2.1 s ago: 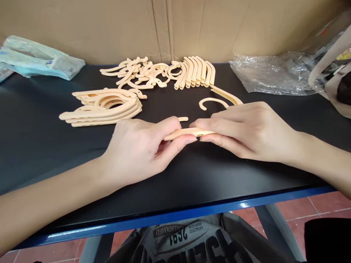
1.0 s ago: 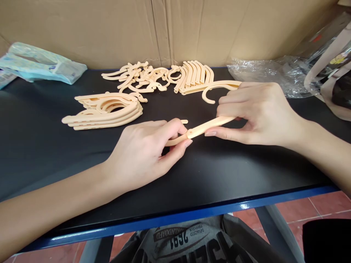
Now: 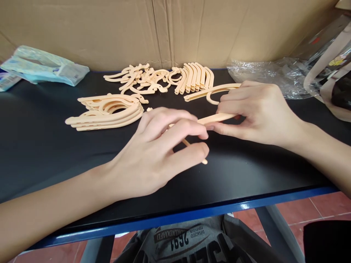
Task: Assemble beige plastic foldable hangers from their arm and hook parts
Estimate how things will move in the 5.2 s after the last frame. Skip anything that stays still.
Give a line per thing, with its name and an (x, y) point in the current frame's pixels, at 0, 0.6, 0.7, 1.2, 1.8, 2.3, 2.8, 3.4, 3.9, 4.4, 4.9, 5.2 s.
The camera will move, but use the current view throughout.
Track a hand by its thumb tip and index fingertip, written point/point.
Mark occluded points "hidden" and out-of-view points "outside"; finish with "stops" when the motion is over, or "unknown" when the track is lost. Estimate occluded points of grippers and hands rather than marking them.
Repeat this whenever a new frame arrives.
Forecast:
beige folding hanger body with hook: (221, 107) (218, 113) (217, 113) (216, 115) (212, 116) (213, 111) (214, 108) (213, 111) (214, 111) (221, 116) (220, 118) (221, 113)
beige notched hanger arm extension: (188, 144) (170, 133) (173, 132) (178, 134) (179, 127) (177, 136) (178, 136) (177, 139) (172, 144) (174, 135) (176, 125) (178, 120)
left hand: (194, 145)/(200, 149) (178, 133)/(182, 129) (177, 131)/(183, 128) (195, 139)/(171, 132) (176, 128)/(169, 137) (193, 141)/(166, 147) (195, 142)/(168, 146) (192, 142)/(166, 143) (191, 140)/(159, 147) (194, 147)/(161, 151) (174, 148)/(176, 149) (171, 132)/(184, 134)
right hand: (206, 126)/(224, 125) (202, 135)/(220, 129) (202, 134)/(214, 127) (205, 134)/(213, 131) (204, 134)/(207, 134) (203, 140)/(203, 135) (205, 141)/(198, 131) (204, 143)/(198, 136) (203, 140)/(201, 137) (214, 141)/(210, 118) (216, 140)/(216, 119) (213, 130)/(212, 108)

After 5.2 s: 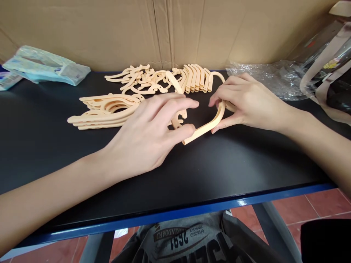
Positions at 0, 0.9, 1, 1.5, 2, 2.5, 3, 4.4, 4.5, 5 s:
beige folding hanger body with hook: (219, 113) (211, 109) (210, 104) (206, 127) (201, 136) (198, 133) (192, 130) (190, 130) (189, 130) (191, 133)
beige notched hanger arm extension: (178, 119) (185, 101) (184, 89) (168, 121) hidden hidden hidden hidden hidden (132, 129)
beige notched hanger arm extension: (180, 121) (180, 121) (178, 121) (206, 155) (196, 153) (187, 151) (197, 144) (210, 131) (210, 131) (211, 134)
left hand: (172, 131)/(184, 133) (174, 125)/(179, 106) (175, 128)/(174, 114) (198, 164)/(205, 149) (194, 152)/(188, 138) (182, 139)/(185, 137) (179, 133)/(175, 130) (183, 138)/(179, 132) (184, 139)/(179, 132) (185, 139)/(179, 137)
right hand: (212, 129)/(211, 109) (206, 119)/(214, 118) (206, 114)/(223, 117) (203, 134)/(191, 128) (200, 150)/(203, 139) (204, 153)/(202, 150) (216, 129)/(225, 135) (202, 142)/(207, 129) (201, 146)/(207, 131) (201, 148)/(212, 133)

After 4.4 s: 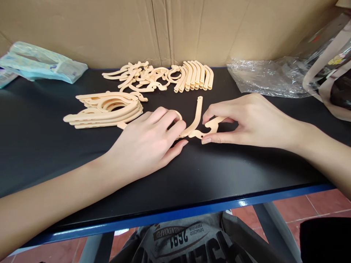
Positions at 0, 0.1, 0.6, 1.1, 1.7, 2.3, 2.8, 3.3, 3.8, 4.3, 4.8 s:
left hand: (183, 137)/(178, 131) (183, 138)/(178, 131) (185, 138)/(178, 136) (184, 138)/(179, 134) (185, 139)/(181, 134) (184, 138)/(180, 136) stops
right hand: (201, 141)/(207, 128) (201, 145)/(207, 130) (201, 147)/(212, 131) (200, 143)/(212, 135) (202, 142)/(211, 136) (202, 140)/(206, 134) (203, 140)/(210, 136) (203, 139)/(207, 135) (204, 140)/(207, 133) stops

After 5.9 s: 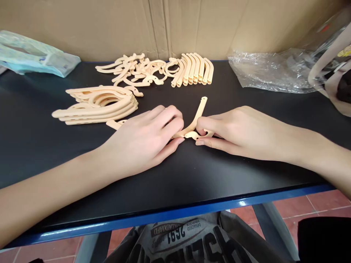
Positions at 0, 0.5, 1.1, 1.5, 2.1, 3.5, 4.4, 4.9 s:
beige folding hanger body with hook: (188, 129) (187, 131) (193, 143) (198, 150) (196, 149) (200, 132) (208, 134) (209, 128)
beige notched hanger arm extension: hidden hidden (135, 122) (148, 125) hidden hidden (180, 132) (183, 124)
beige notched hanger arm extension: (207, 134) (211, 122) (209, 116) (211, 109) (196, 129) hidden hidden (166, 125)
left hand: (181, 137)/(177, 134) (184, 138)/(174, 138) (188, 146)/(187, 145) (188, 153)/(200, 149) (189, 136)/(187, 128) unknown
right hand: (199, 140)/(208, 141) (199, 129)/(204, 127) (201, 120)/(201, 122) (206, 111)/(202, 107) (198, 120)/(204, 114) (210, 130)/(180, 119) (206, 145)/(207, 141) (208, 139)/(207, 133)

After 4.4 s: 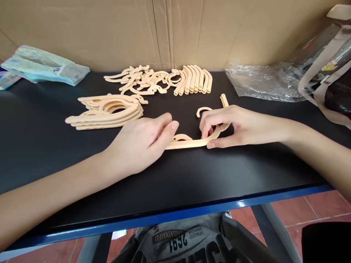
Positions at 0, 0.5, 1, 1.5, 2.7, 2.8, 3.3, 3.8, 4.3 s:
beige folding hanger body with hook: (208, 139) (209, 133) (212, 136) (204, 125) (200, 178) (200, 181) (197, 179) (193, 162) (176, 140)
beige notched hanger arm extension: (183, 137) (186, 130) (188, 135) (183, 116) (187, 133) (189, 137) (184, 132) (180, 127) hidden
beige notched hanger arm extension: hidden (170, 130) hidden hidden hidden (143, 120) (196, 118) (206, 116) (215, 120)
left hand: (176, 124)/(160, 138) (189, 140)/(161, 139) (172, 118)/(168, 125) (185, 128)/(182, 127) (185, 129)/(178, 133) (185, 132)/(179, 135) (188, 147)/(187, 146) (194, 174)/(198, 152) (186, 151)/(179, 147)
right hand: (207, 149)/(207, 145) (209, 143)/(208, 138) (212, 147)/(211, 140) (202, 138)/(202, 129) (197, 137)/(181, 132) (197, 139)/(184, 140) (206, 119)/(202, 122) (206, 118)/(199, 115) (225, 108)/(214, 119)

